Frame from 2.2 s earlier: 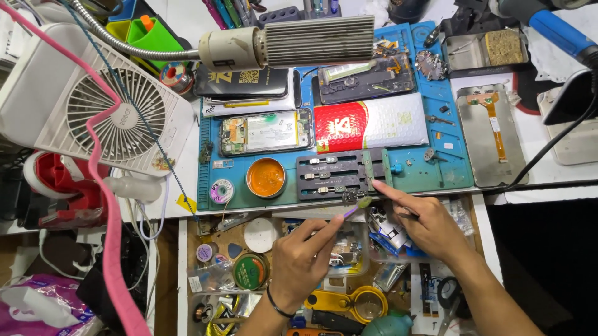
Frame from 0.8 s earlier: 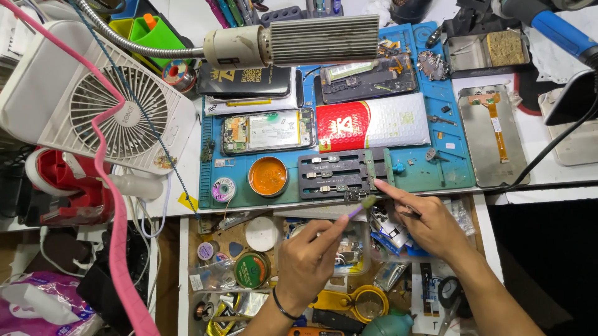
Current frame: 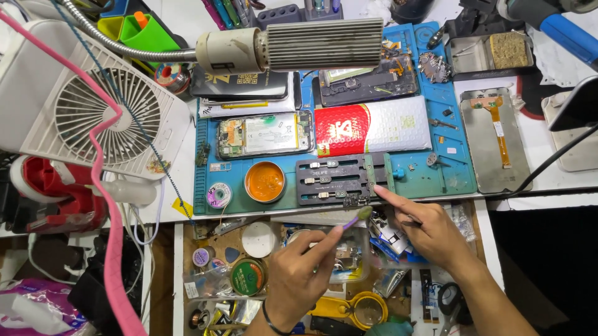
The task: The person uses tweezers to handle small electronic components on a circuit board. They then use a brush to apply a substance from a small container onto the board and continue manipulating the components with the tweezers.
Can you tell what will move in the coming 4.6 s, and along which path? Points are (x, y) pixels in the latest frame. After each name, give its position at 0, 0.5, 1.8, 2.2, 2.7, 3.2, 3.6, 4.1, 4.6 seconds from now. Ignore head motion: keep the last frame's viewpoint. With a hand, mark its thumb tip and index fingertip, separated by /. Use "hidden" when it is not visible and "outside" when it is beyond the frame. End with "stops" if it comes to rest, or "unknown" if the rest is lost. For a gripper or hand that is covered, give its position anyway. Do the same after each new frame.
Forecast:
purple toothbrush: (344, 227) (343, 212) (344, 214) (337, 226) (334, 230) (344, 233) (337, 229) (339, 234) (340, 305)
metal tweezers: (412, 218) (413, 228) (412, 213) (414, 212) (415, 211) (415, 211) (418, 210) (416, 211) (426, 221)
left hand: (332, 245)/(340, 224) (331, 238)/(339, 211) (337, 234)/(343, 212) (330, 237)/(339, 216) (331, 239)/(339, 218) (338, 241)/(347, 223) (331, 237)/(341, 219) (331, 241)/(342, 222) (338, 304)/(340, 285)
right hand: (402, 216)/(380, 187) (397, 215)/(380, 192) (403, 212)/(379, 184) (403, 209)/(380, 180) (403, 210)/(380, 182) (401, 208)/(381, 182) (404, 209)/(382, 181) (402, 209)/(381, 183) (403, 218)/(413, 203)

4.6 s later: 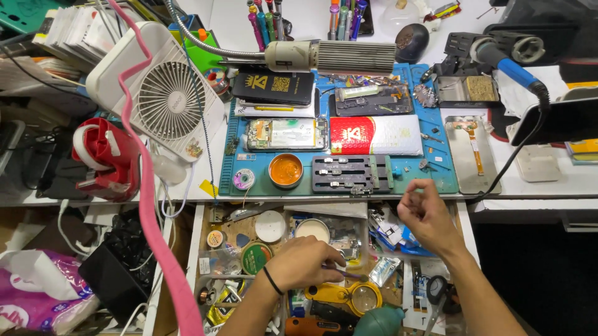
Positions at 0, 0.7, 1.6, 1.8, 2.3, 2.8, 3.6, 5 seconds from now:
metal tweezers: (418, 211) (364, 242) (322, 163) (312, 158) (307, 156) (310, 154) (421, 173) (421, 202)
left hand: (340, 279)/(342, 266) (340, 223)/(344, 223) (356, 232)/(361, 231) (358, 233)/(362, 232) (358, 235)/(364, 235) (359, 235)/(365, 236) (358, 238)/(364, 234) (324, 213)/(315, 206)
right hand: (398, 208)/(407, 196) (406, 242)/(358, 227) (310, 164)/(311, 167) (304, 159)/(308, 163) (300, 157)/(308, 161) (302, 154)/(313, 166) (412, 168)/(402, 174) (417, 201)/(408, 198)

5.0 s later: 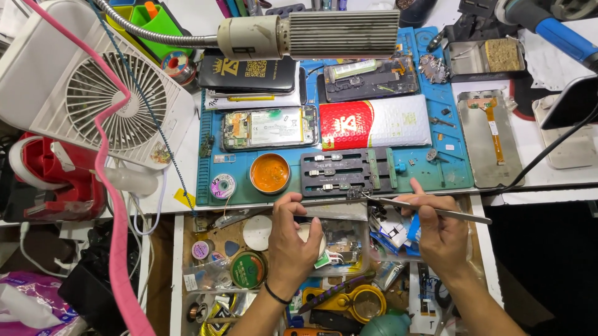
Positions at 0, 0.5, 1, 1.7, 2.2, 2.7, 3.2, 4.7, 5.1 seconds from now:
metal tweezers: (428, 209) (428, 209) (426, 212) (419, 218) stops
right hand: (423, 209)/(412, 203) (422, 209)/(411, 201) (421, 213)/(409, 205) (414, 219)/(402, 209) stops

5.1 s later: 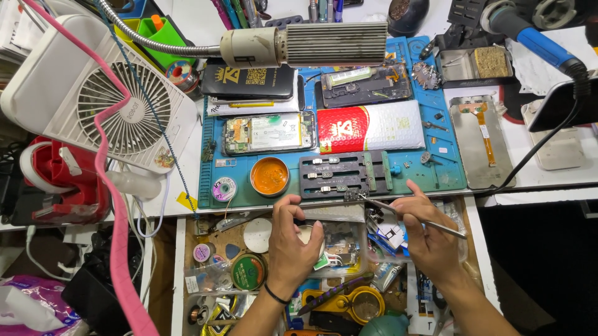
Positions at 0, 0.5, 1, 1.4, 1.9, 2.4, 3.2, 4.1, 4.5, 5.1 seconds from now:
metal tweezers: (412, 217) (413, 219) (412, 218) (413, 218) (413, 218) (413, 218) (412, 219) (419, 215) (420, 215) (361, 194)
right hand: (406, 219)/(397, 211) (406, 221)/(395, 212) (405, 220)/(396, 212) (408, 220)/(398, 212) (407, 219)/(396, 211) (407, 221)/(398, 213) (406, 220)/(395, 213) (414, 216)/(405, 209) (415, 217)/(405, 211) (339, 192)/(334, 195)

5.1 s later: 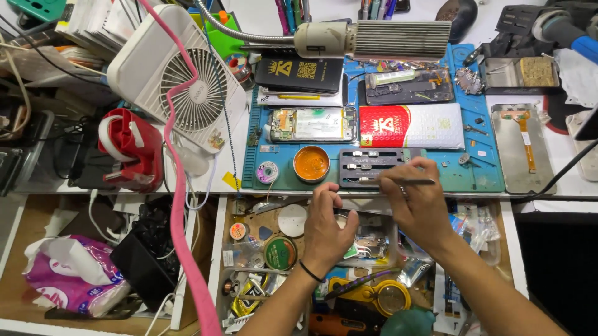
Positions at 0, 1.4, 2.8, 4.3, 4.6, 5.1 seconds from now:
metal tweezers: (404, 182) (329, 142) (464, 202) (461, 204) stops
right hand: (382, 179)/(376, 182) (318, 146)/(329, 156) (460, 203)/(447, 197) (456, 204)/(444, 200) stops

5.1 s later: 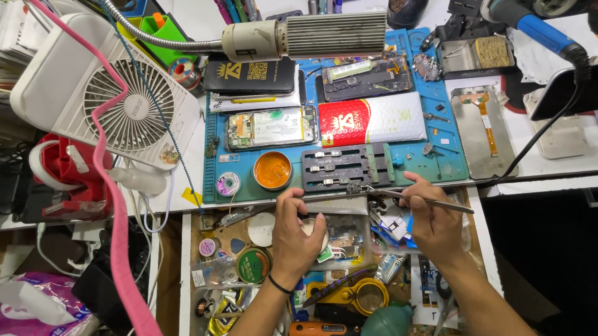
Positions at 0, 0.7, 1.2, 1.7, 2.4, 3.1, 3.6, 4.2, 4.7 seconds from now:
metal tweezers: (419, 200) (419, 199) (417, 199) (418, 200) (417, 199) (417, 198) (417, 199) (415, 201) (299, 159)
right hand: (416, 200)/(405, 197) (414, 200)/(403, 197) (412, 201)/(403, 199) (412, 202)/(404, 201) (413, 200)/(405, 201) (413, 199)/(403, 198) (414, 200)/(404, 199) (405, 200)/(394, 199) (286, 162)/(292, 169)

